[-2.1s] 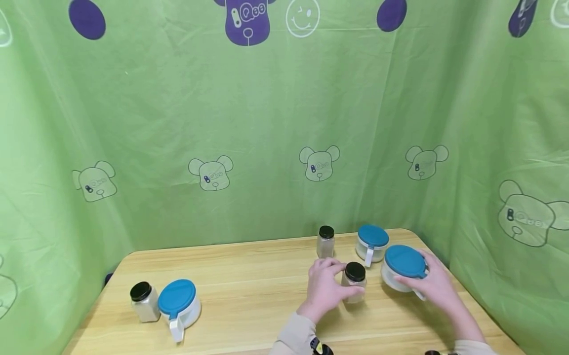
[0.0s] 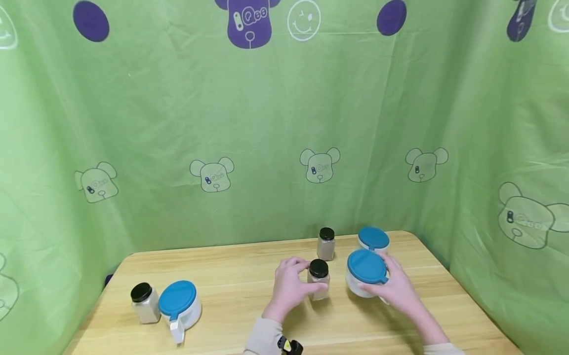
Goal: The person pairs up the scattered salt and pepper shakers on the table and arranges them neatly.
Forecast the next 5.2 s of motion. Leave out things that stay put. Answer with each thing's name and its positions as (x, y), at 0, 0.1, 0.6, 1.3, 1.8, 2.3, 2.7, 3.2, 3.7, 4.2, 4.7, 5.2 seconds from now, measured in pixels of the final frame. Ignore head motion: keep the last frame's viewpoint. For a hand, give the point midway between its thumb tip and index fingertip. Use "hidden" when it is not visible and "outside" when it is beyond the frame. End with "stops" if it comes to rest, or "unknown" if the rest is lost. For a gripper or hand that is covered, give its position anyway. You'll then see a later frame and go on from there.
glass shaker with black cap: (318, 279) (317, 278) (309, 278) (299, 279) (292, 279) (283, 280) (276, 281) (271, 281) (265, 281) (258, 281) (255, 284) (254, 285)
seasoning pot with blue lid: (365, 273) (364, 273) (354, 275) (341, 275) (333, 272) (323, 274) (315, 274) (308, 274) (302, 275) (296, 276) (293, 277) (288, 282)
left hand: (333, 272) (331, 271) (324, 271) (313, 271) (306, 271) (297, 273) (291, 273) (285, 273) (278, 272) (272, 272) stops
right hand: (380, 264) (379, 265) (369, 266) (354, 266) (347, 263) (336, 265) (329, 265) (322, 266) unknown

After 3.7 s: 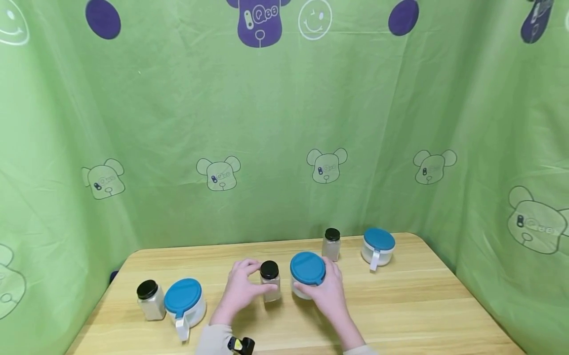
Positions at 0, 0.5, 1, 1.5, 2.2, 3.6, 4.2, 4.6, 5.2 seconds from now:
glass shaker with black cap: (270, 281) (264, 281) (261, 283) (260, 284) (255, 286) (252, 290) stops
seasoning pot with blue lid: (308, 275) (302, 276) (298, 278) (294, 282) (289, 288) (282, 291) stops
left hand: (284, 273) (277, 272) (274, 274) (274, 276) (269, 278) (268, 283) (267, 284) stops

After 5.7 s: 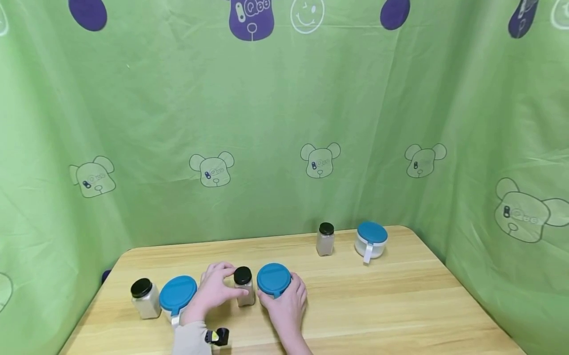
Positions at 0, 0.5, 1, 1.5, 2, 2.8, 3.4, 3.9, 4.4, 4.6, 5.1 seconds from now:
left hand: (258, 279) (258, 278) (258, 279) (257, 278) (260, 271) (263, 262) (277, 262) (285, 263) (295, 267) (300, 268) (310, 271)
right hand: (289, 280) (288, 281) (288, 281) (287, 278) (293, 270) (312, 259) (324, 258) (326, 258) (335, 252) (341, 249) (355, 243)

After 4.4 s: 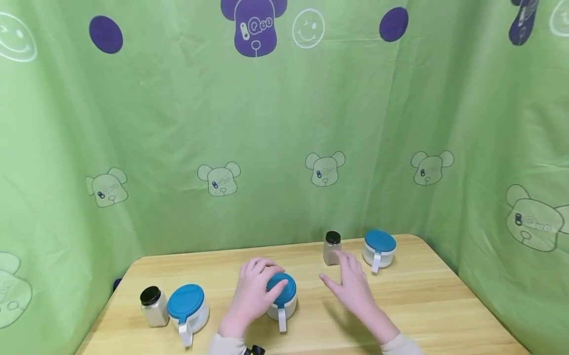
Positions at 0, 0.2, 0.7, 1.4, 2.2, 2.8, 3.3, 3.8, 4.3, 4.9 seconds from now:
left hand: (300, 275) (304, 276) (315, 279) (334, 271) (343, 250) (345, 240) stops
right hand: (340, 260) (347, 257) (361, 252) (383, 244) (397, 245) stops

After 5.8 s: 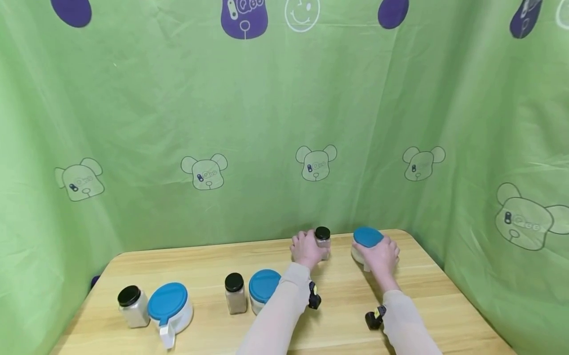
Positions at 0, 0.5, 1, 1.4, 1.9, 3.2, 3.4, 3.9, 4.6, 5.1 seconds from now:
glass shaker with black cap: (322, 243) (322, 243) (324, 245) (325, 247) (328, 248) (327, 257) (328, 259) (328, 263) (329, 269) (332, 275)
seasoning pot with blue lid: (367, 246) (368, 246) (371, 247) (370, 250) (368, 252) (370, 260) (371, 262) (372, 265) (373, 270) (371, 274)
left hand: (335, 239) (335, 239) (336, 240) (338, 243) (342, 244) (342, 251) (342, 253) (342, 257) (344, 264) (346, 269)
right hand: (382, 240) (384, 239) (386, 241) (384, 242) (383, 246) (385, 252) (386, 253) (386, 255) (388, 261) (386, 265)

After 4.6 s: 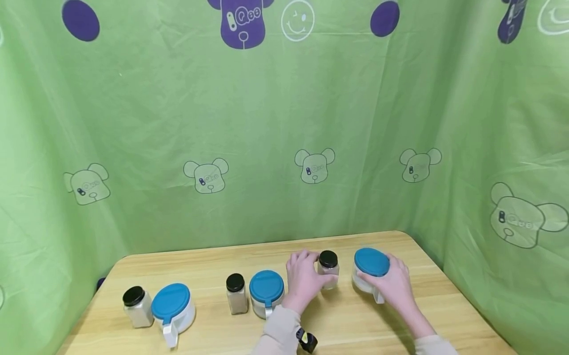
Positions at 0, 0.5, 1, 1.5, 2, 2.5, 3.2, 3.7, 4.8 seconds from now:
glass shaker with black cap: (327, 269) (330, 275) (333, 278) (334, 282) (334, 285) stops
seasoning pot with blue lid: (371, 270) (369, 274) (368, 276) (366, 278) (363, 281) (362, 283) stops
left hand: (342, 264) (344, 269) (347, 273) (348, 276) (349, 280) stops
right hand: (386, 262) (384, 265) (382, 267) (380, 269) (378, 272) (377, 274) unknown

